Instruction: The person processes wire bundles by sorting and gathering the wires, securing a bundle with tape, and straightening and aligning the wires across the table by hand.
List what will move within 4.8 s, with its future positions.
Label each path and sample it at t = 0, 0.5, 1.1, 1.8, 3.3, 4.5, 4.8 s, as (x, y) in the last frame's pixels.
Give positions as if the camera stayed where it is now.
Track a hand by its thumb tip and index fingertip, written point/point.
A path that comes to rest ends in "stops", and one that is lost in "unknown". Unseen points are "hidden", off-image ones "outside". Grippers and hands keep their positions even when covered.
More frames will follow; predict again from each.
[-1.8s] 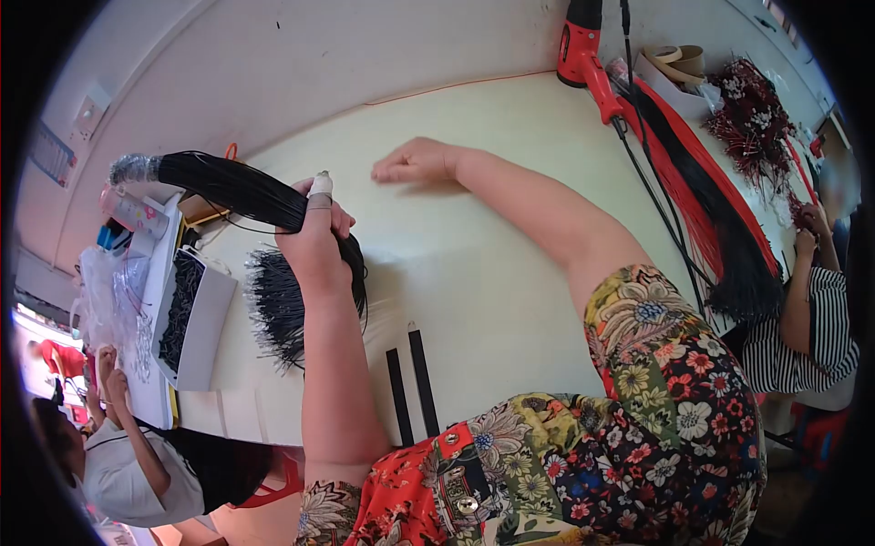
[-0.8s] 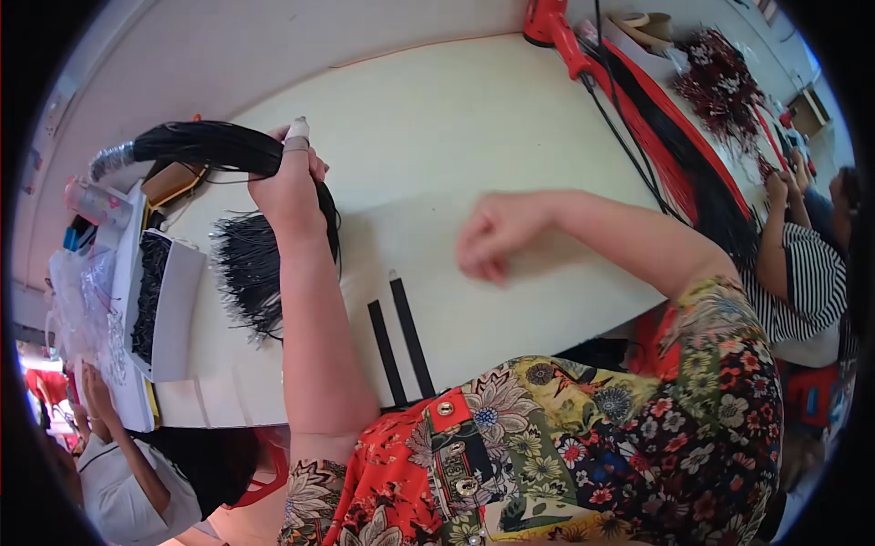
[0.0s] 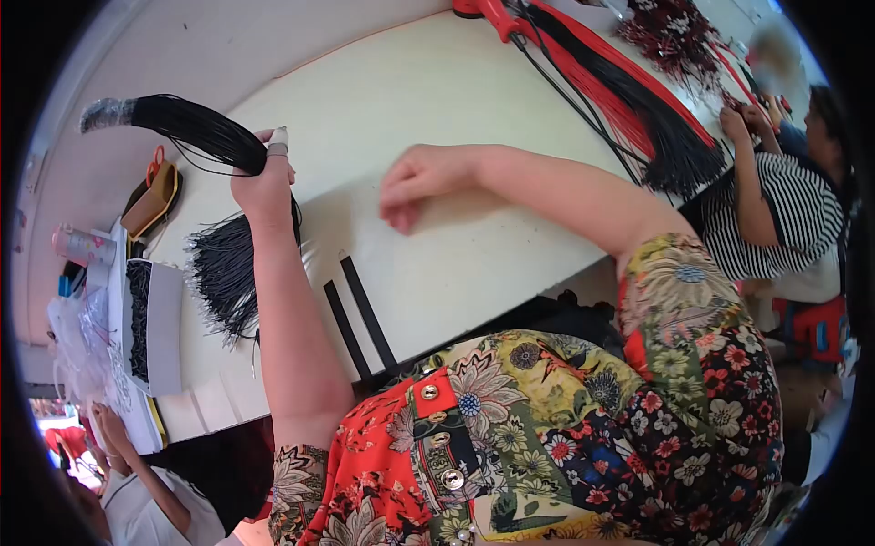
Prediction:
black wire bundle with taped end: (252, 154) (269, 150) (289, 151) (364, 166) (361, 165) (347, 177) (355, 171)
left hand: (282, 133)/(278, 136) (299, 135)/(293, 135) (316, 140)/(310, 142) (367, 180)/(352, 153) (307, 195)/(272, 191) (212, 230)/(216, 222) (220, 220)/(227, 219)
right hand: (384, 200)/(391, 220) (538, 213)/(521, 198) (578, 344)/(552, 315) (483, 91)/(494, 69) (479, 90)/(466, 84) (255, 234)/(246, 224) (261, 214)/(253, 207)

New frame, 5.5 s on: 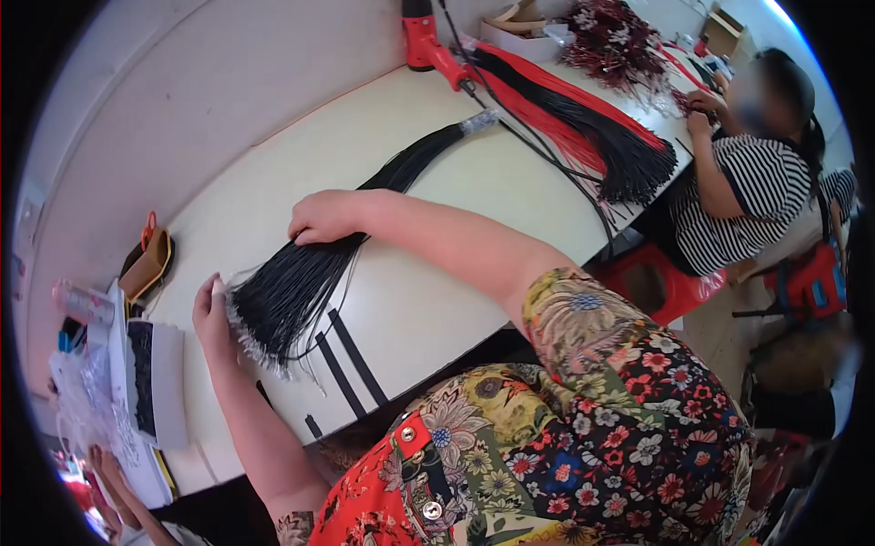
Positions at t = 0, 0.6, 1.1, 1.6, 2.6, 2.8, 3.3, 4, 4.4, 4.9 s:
black wire bundle with taped end: (366, 194) (323, 235) (312, 245) (310, 247) (316, 246) (323, 241) (320, 229) (309, 240) (315, 235) (320, 224)
left hand: (223, 279)/(222, 272) (188, 284)/(209, 270) (205, 281)/(213, 273) (203, 275)/(211, 268) (199, 275)/(203, 270) (185, 295)/(183, 285) (228, 382)/(226, 370) (263, 361)/(248, 338) (250, 359)/(241, 347) (257, 366)/(241, 355)
right hand: (303, 242)/(298, 235) (315, 264)/(293, 233) (298, 350)/(280, 342) (294, 326)/(286, 334) (319, 344)/(306, 346) (299, 345)/(290, 343) (289, 349)/(287, 343) (275, 345)/(266, 348) (277, 348)/(273, 349) (275, 360)/(273, 355)

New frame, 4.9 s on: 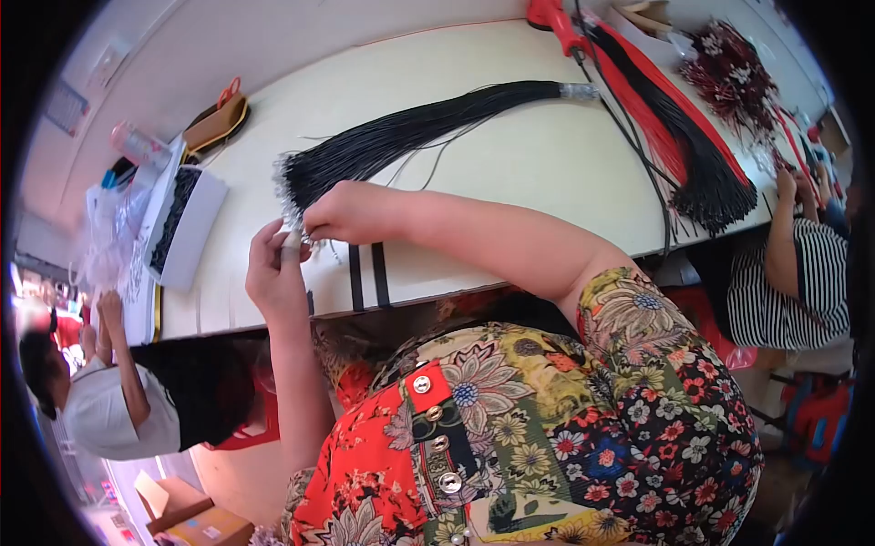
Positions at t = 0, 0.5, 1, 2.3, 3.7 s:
left hand: (294, 238)/(283, 221) (294, 236)/(286, 222) (355, 237)/(352, 217) (440, 195)/(449, 162) unknown
right hand: (314, 239)/(315, 234) (324, 234)/(323, 229) (435, 143)/(440, 139) (539, 90)/(528, 82) unknown

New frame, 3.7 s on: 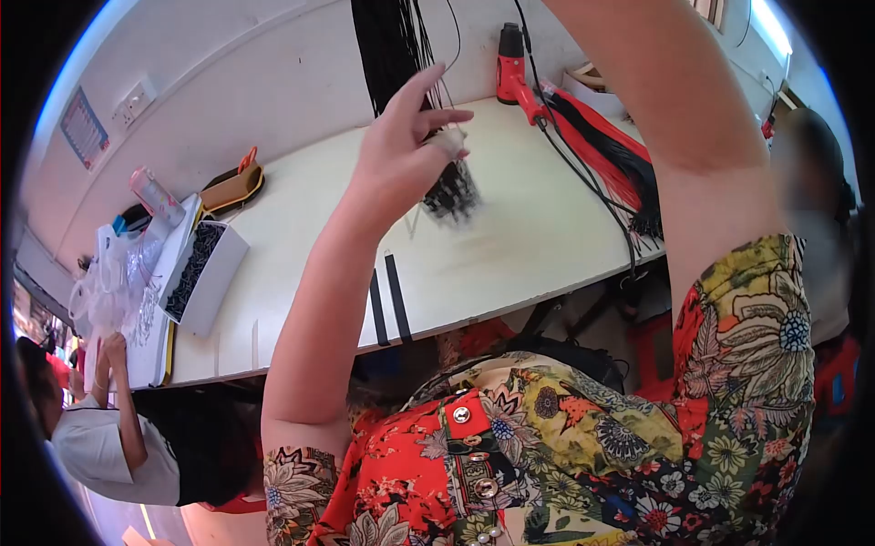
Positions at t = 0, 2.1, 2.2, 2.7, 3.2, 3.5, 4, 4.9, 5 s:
black wire bundle with taped end: hidden (359, 80) (385, 117) (438, 186) (455, 196) (453, 186) (451, 197) (454, 202) (450, 204)

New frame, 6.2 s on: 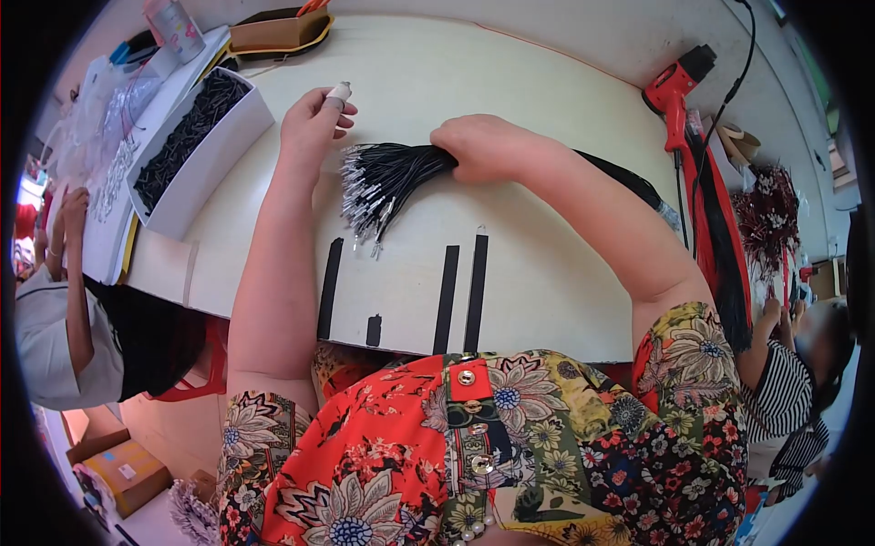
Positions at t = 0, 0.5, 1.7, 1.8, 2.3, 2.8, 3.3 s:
black wire bundle with taped end: (503, 161) (505, 156) (507, 152) (507, 152) (504, 157) (500, 121) (458, 204)
left hand: (342, 90)/(350, 96) (311, 85)/(322, 86) (342, 90)/(337, 84) (390, 111)/(380, 88) (379, 168)/(382, 138) (338, 158)/(343, 137) (334, 173)/(333, 154)
right hand: (464, 165)/(452, 155) (460, 163)/(449, 151) (469, 163)/(472, 112) (537, 154)/(547, 109) (615, 212)/(613, 197) (654, 164)/(658, 146) (608, 235)/(591, 212)

